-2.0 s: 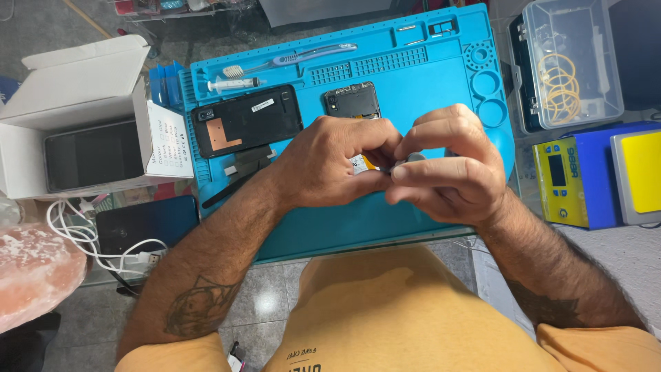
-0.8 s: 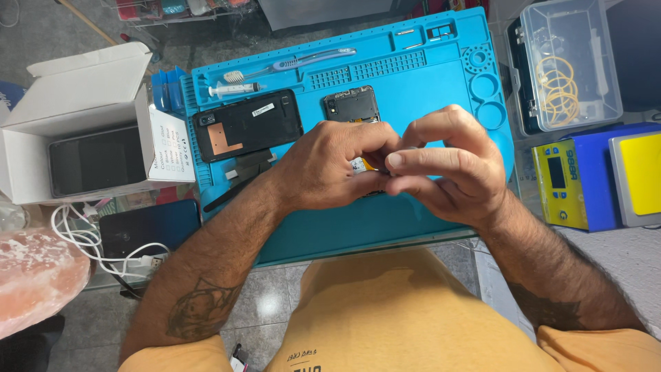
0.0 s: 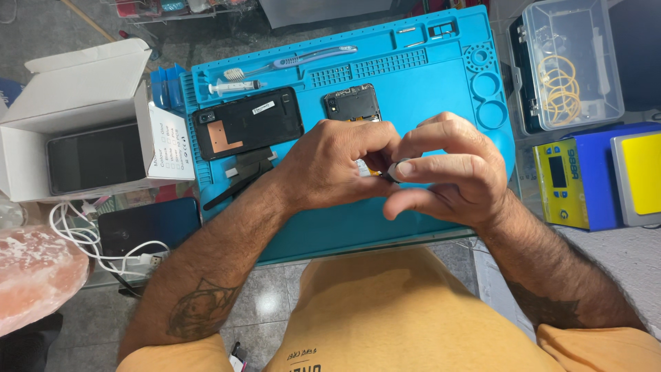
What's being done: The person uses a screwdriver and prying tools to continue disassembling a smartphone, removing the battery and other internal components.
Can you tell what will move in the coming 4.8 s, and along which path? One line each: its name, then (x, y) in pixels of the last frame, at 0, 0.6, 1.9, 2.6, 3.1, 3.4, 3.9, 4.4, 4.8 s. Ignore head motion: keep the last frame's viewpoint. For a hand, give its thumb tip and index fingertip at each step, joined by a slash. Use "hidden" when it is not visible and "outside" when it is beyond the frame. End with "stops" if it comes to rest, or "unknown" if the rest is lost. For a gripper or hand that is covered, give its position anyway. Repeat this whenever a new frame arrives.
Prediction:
black and white precision screwdriver: (393, 172) (398, 168) (398, 161) (395, 167) (392, 166) (397, 161) (344, 106) (319, 71) (324, 71)
left hand: (409, 198)/(391, 169) (407, 191)/(386, 171) (404, 184)/(380, 171) (400, 185)/(382, 173) (408, 191)/(383, 171) (402, 189)/(398, 176) (380, 139)/(377, 123) (357, 102)/(352, 84) (359, 104)/(354, 85)
right hand: (387, 214)/(409, 169) (396, 198)/(404, 171) (391, 200)/(397, 167) (411, 192)/(396, 157) (401, 189)/(396, 160) (429, 127)/(416, 104) (383, 175)/(396, 175) (383, 165)/(392, 173) (383, 163)/(387, 168)

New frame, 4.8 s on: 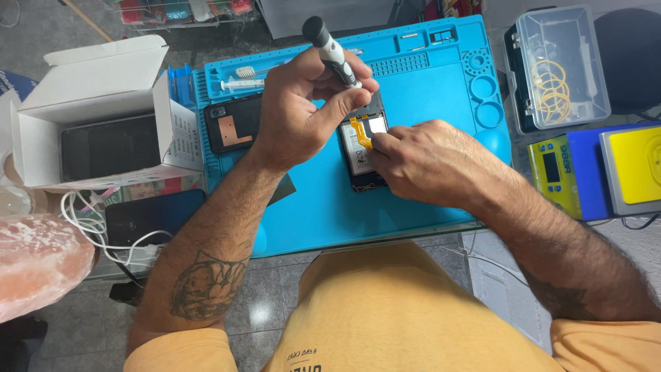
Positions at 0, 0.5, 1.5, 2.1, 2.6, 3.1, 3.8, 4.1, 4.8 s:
right hand: (388, 158)/(391, 163) (394, 163)/(396, 160) (394, 165)/(390, 166) (393, 168)/(391, 163) (419, 151)/(415, 147) (399, 165)/(400, 163) (392, 159)/(398, 165) (390, 165)/(395, 161) (395, 169)/(392, 165)

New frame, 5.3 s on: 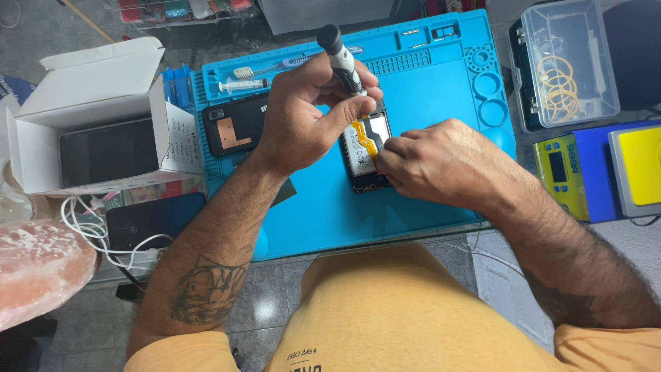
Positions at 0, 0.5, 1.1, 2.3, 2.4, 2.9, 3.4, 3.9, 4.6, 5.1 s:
black and white precision screwdriver: (346, 70) (347, 70) (340, 65) (341, 65) (341, 64) (363, 85) (425, 157) (420, 159) (420, 156) (425, 150)
left hand: (376, 101)/(370, 83) (377, 103)/(371, 84) (373, 97)/(367, 80) (371, 96)/(364, 76) (370, 96)/(365, 79) (390, 120)/(376, 103) (421, 173)/(398, 167) (421, 174)/(401, 166) (422, 173)/(391, 163) (411, 161)/(418, 157)
right hand: (393, 162)/(398, 164) (391, 171)/(398, 160) (440, 91)/(442, 82) (402, 58)/(405, 54) (408, 50)/(410, 47) (411, 51)/(414, 49) (413, 171)/(444, 143) (408, 173)/(434, 150) (407, 168)/(437, 143) (413, 167)/(440, 135)

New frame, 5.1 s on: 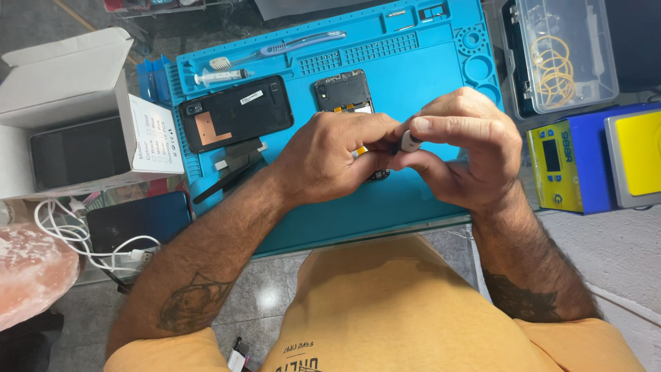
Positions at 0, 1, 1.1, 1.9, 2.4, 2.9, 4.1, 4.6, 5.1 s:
black and white precision screwdriver: (407, 143) (408, 151) (398, 155) (395, 150) (393, 152) (387, 149) (406, 152) (407, 151) (401, 151)
left hand: (394, 155)/(401, 149) (402, 165)/(403, 158) (413, 177)/(384, 158) (406, 164)/(390, 151) (410, 171)/(377, 156) (408, 173)/(368, 154) (408, 166)/(384, 156) (401, 168)/(400, 155) (403, 168)/(387, 154)
right hand: (395, 162)/(421, 126) (392, 176)/(423, 144) (404, 176)/(415, 155) (389, 174)/(399, 140) (395, 179)/(399, 144) (417, 162)/(391, 147) (397, 174)/(398, 130) (415, 167)/(406, 129) (407, 177)/(399, 128)

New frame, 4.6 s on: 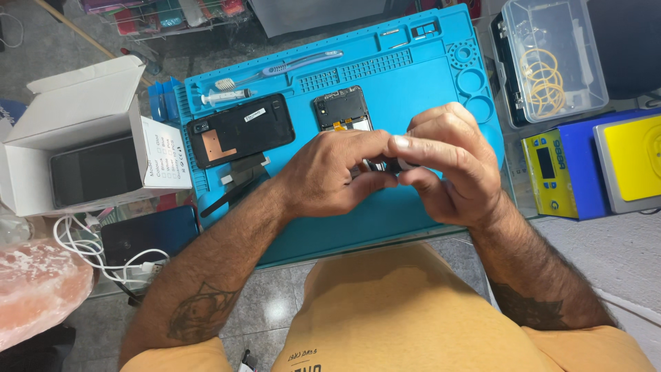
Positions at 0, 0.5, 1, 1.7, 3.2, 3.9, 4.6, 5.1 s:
black and white precision screwdriver: (401, 163) (395, 163) (404, 163) (396, 161) (368, 129) (365, 124) (307, 58) (308, 59)
left hand: (397, 178)/(396, 166) (399, 179)/(383, 166) (403, 180)/(383, 167) (401, 182)/(369, 169) (387, 158)/(382, 144) (385, 156)/(381, 136) (335, 88)/(326, 75) (336, 86)/(325, 76)
right hand: (408, 178)/(398, 143) (400, 188)/(392, 141) (395, 184)/(395, 135) (375, 180)/(394, 149) (396, 169)/(393, 157) (384, 155)/(383, 154) (399, 38)/(407, 42) (390, 57)/(394, 50)

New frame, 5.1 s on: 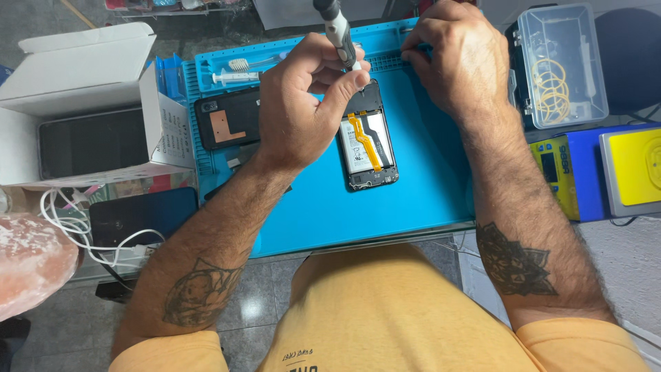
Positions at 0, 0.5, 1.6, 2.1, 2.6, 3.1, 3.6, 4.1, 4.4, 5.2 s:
black and white precision screwdriver: (342, 43) (343, 46) (425, 169) (425, 166) stops
left hand: (366, 74)/(356, 63) (369, 76)/(358, 65) (421, 182)/(410, 177) (416, 177)/(405, 172) (416, 178)/(403, 171) (413, 176)/(405, 171) (419, 185)/(395, 170) (419, 183)/(410, 171) stops
right hand: (406, 55)/(411, 48) (405, 53)/(411, 54) (412, 185)/(441, 152) (412, 180)/(439, 153) (406, 180)/(435, 153) (405, 178)/(436, 152) (414, 182)/(429, 157) (411, 187)/(434, 164) (417, 176)/(437, 146) (415, 175)/(438, 151)

